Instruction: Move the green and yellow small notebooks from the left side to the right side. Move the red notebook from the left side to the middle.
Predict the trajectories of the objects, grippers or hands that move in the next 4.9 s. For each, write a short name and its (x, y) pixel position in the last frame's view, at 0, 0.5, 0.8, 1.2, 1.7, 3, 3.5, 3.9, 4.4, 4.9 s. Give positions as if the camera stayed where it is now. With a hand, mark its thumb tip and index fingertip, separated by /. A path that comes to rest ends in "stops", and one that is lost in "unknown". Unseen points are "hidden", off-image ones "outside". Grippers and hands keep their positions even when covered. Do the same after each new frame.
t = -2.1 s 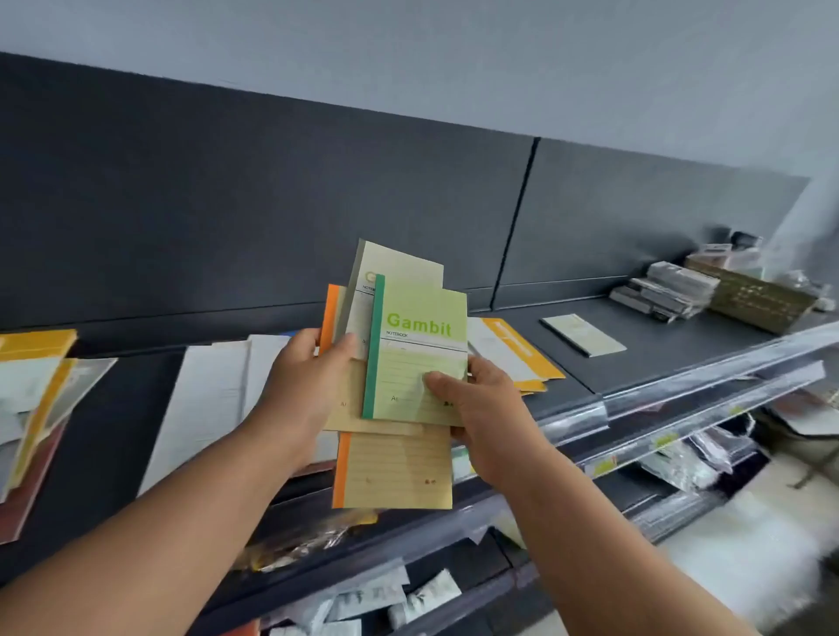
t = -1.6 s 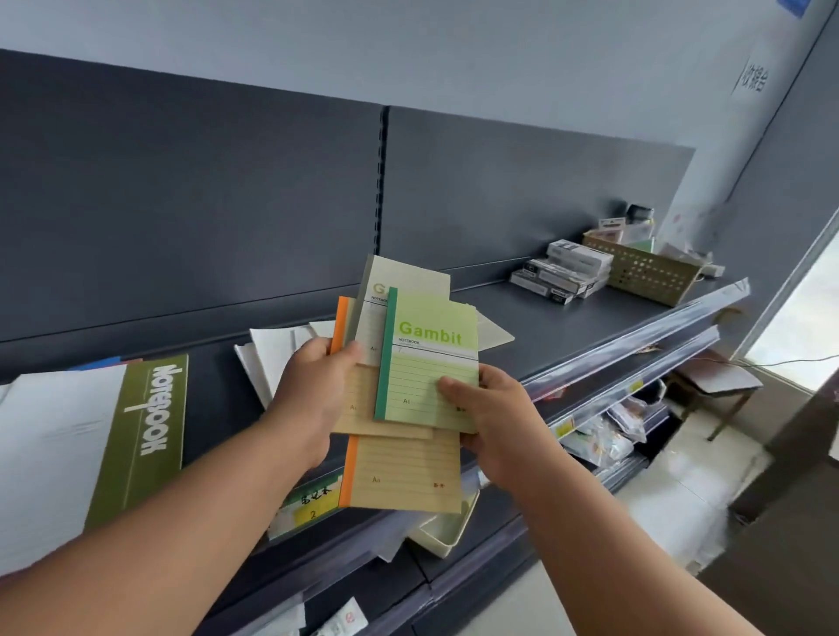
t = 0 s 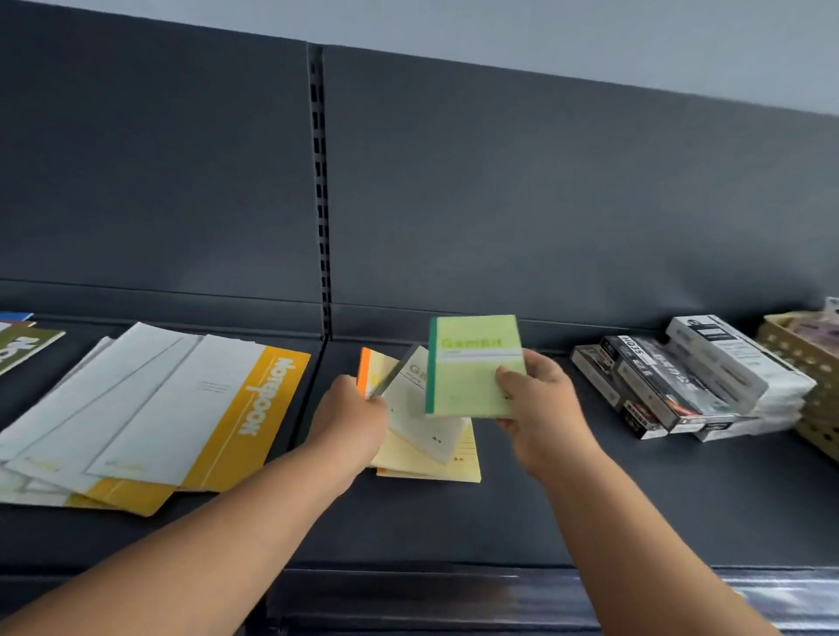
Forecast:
small green Gambit notebook: (475, 366) (441, 396) (467, 394) stops
small gray and yellow Gambit notebooks: (410, 413) (384, 415) stops
left hand: (369, 393)/(369, 397) (359, 389)/(322, 342) (233, 376)/(195, 321) outside unknown
right hand: (502, 376)/(495, 351) (446, 382)/(461, 351) (339, 388)/(357, 347) outside outside outside outside outside outside outside

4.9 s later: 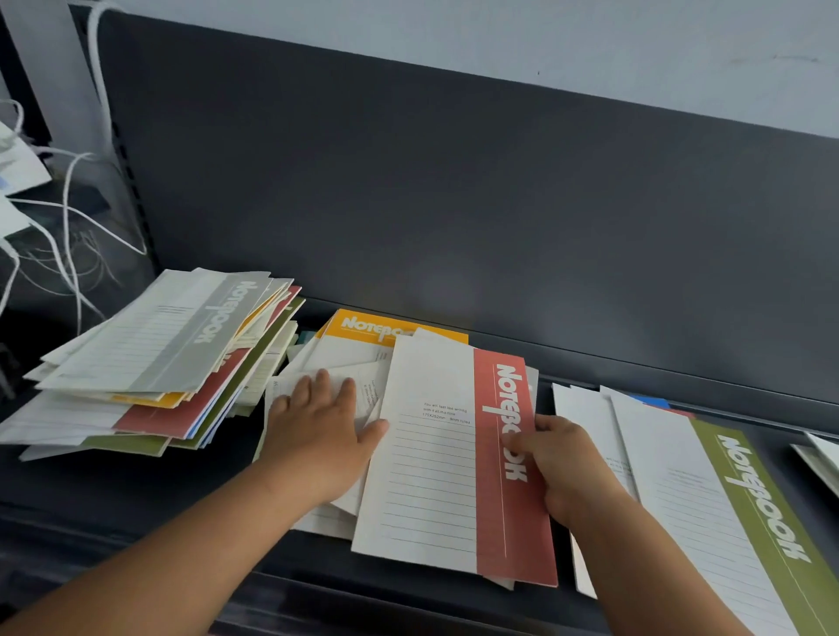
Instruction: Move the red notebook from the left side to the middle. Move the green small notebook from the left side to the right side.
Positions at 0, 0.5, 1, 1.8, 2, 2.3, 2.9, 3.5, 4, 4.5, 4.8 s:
large red and white notebook: (455, 459) (471, 465) (598, 434) (674, 494) stops
medium gray and white notebook: (347, 400) (338, 441) (451, 347) (766, 458) outside outside outside stops
small green Gambit notebook: hidden (350, 435) (350, 435) (350, 435) (350, 435) (350, 435) (350, 435) (350, 435) (357, 443) (408, 401) (533, 401)
left hand: (383, 411)/(351, 367) (361, 379)/(337, 376) (413, 315)/(413, 332) (720, 443)/(747, 458) outside outside (827, 508)/(786, 440) (450, 452)/(426, 397) (353, 460)/(332, 373) (360, 359)/(370, 374) (485, 403)/(511, 397)
right hand: (498, 440)/(502, 427) (522, 434)/(524, 427) (667, 424)/(660, 422) outside/(836, 495) outside outside outside (554, 470)/(554, 411) (420, 435)/(438, 393) (482, 404)/(483, 409) (576, 440)/(574, 420)

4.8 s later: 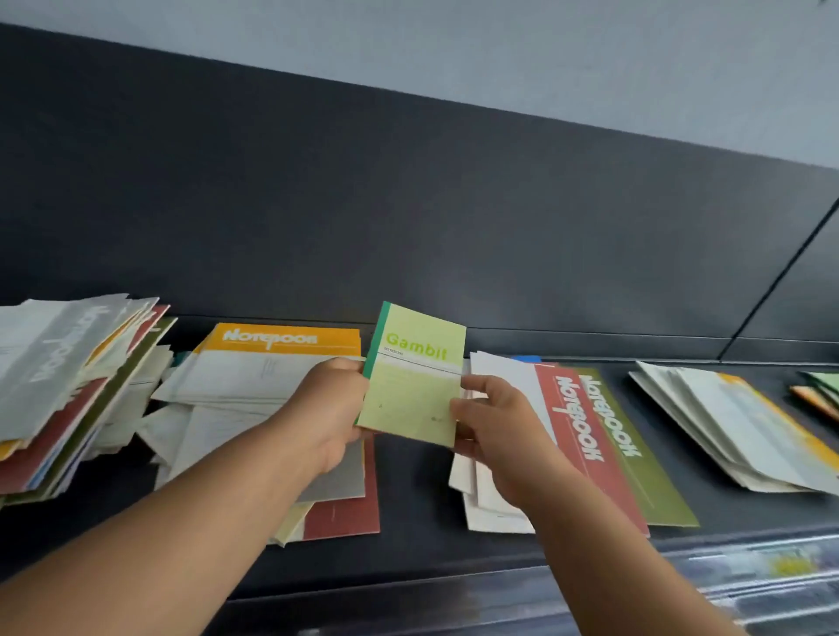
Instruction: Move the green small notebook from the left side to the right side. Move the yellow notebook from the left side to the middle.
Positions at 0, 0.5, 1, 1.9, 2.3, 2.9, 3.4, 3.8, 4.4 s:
small green Gambit notebook: (413, 374) (614, 394) (680, 402) outside outside outside stops
stack of yellow and white notebooks: (269, 363) (269, 363) (269, 363) (269, 363) (269, 363) (269, 363) (269, 363) (269, 363) (285, 342)
left hand: (370, 384)/(392, 374) (578, 403)/(593, 400) (652, 398)/(656, 401) (810, 421)/(775, 387) (811, 416)/(772, 378) (608, 466)/(565, 405) (263, 574)/(205, 497) (190, 495)/(137, 433) (193, 399)/(173, 349)
right hand: (455, 401)/(452, 384) (652, 427)/(644, 397) (716, 432)/(708, 403) outside outside (674, 418)/(661, 373) (416, 476)/(413, 415) (291, 423)/(304, 367) (332, 375)/(303, 348)

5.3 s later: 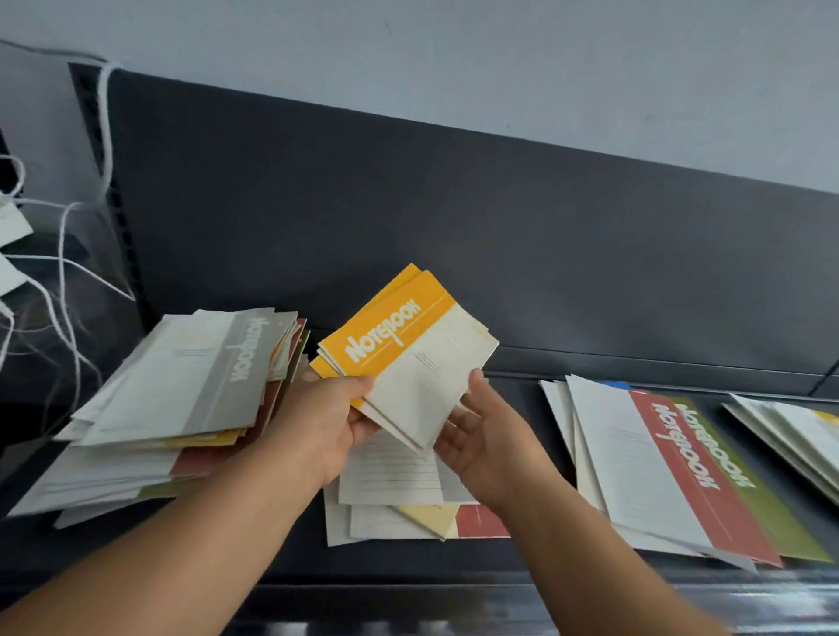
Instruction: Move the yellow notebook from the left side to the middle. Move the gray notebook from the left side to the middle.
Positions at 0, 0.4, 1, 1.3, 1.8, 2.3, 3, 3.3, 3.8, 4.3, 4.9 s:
stack of yellow and white notebooks: (409, 357) (434, 393) (485, 387) (536, 388) (646, 389) (702, 402) (773, 418) outside outside (774, 418) (774, 418)
left hand: (375, 382)/(371, 353) (362, 392)/(378, 381) (434, 383)/(450, 370) (515, 398)/(525, 372) (644, 341)/(673, 340) (673, 389)/(635, 322) (740, 436)/(773, 424) (824, 444)/(795, 430) (804, 458)/(773, 407) (705, 436)/(682, 386) (454, 416)/(427, 371)
right hand: (463, 380)/(448, 393) (474, 428)/(470, 404) (521, 424)/(516, 405) (567, 423)/(581, 388) (696, 382)/(697, 333) (756, 422)/(750, 413) (826, 472)/(804, 462) outside outside (800, 433)/(800, 407) (550, 408)/(546, 376)

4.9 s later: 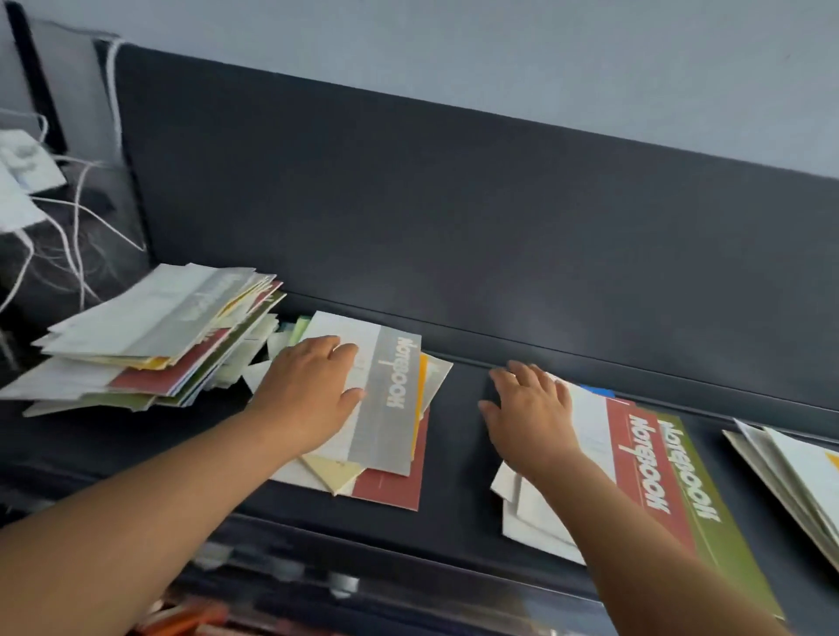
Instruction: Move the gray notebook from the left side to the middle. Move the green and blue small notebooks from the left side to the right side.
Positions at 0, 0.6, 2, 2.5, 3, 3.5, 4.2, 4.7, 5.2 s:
large gray and white notebook: (361, 391) (389, 404) (577, 455) (579, 449) stops
small green Gambit notebook: (299, 329) (299, 329) (299, 329) (325, 336) (333, 330) (329, 348) (363, 396) (385, 373) (526, 384)
small blue Gambit notebook: hidden (353, 376) (353, 376) (353, 376) (353, 376) (370, 329) (355, 353) (379, 305) (476, 295)
yellow and white notebook: (421, 393) (421, 393) (421, 393) (421, 393) (372, 417) (389, 426) (405, 372) (435, 342) (540, 332)
left hand: (368, 380)/(357, 335) (366, 429)/(357, 375) (352, 410)/(332, 361) (336, 361)/(329, 325) (346, 362)/(334, 335) (357, 357)/(324, 346) (353, 389)/(345, 383) (361, 375)/(368, 355) (467, 354)/(469, 341)
right hand: (483, 392)/(492, 362) (421, 406)/(444, 390) (485, 416)/(500, 383) (376, 418)/(400, 385) (365, 378)/(399, 365) (404, 390)/(403, 387) (405, 414)/(422, 392) (420, 396)/(440, 361) (524, 384)/(533, 363)

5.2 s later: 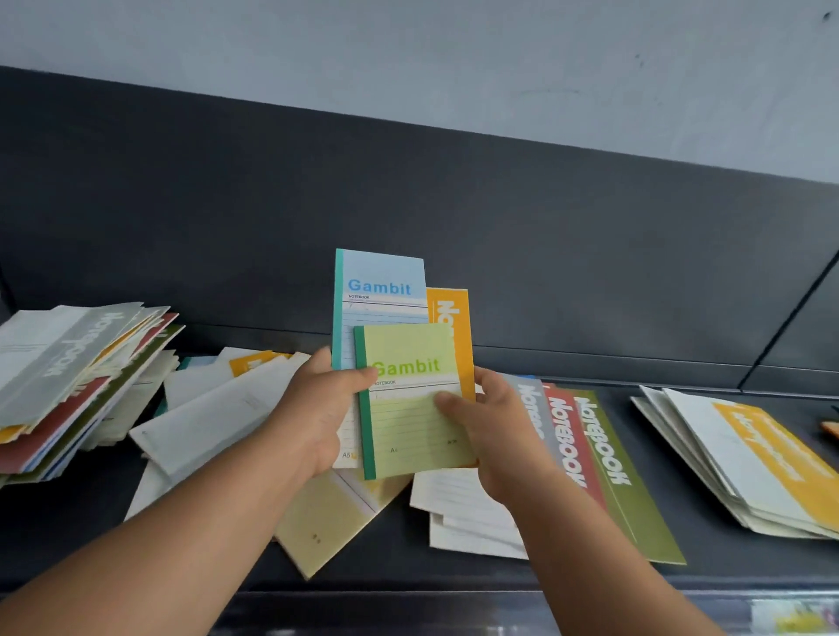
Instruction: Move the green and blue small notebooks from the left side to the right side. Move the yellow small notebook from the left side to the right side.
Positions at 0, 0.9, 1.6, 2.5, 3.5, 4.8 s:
small green Gambit notebook: (414, 400) (722, 460) (818, 445) outside outside hidden
small blue Gambit notebook: (380, 306) (562, 345) (697, 345) (817, 371) outside hidden
yellow and white notebook: (448, 334) (665, 404) (722, 434) (719, 465) stops
left hand: (377, 368)/(378, 354) (533, 380)/(551, 373) (685, 381)/(699, 375) outside (837, 452)/(802, 414) outside/(216, 551)
right hand: (437, 390)/(446, 367) (761, 477)/(749, 457) outside outside outside (418, 571)/(409, 495)

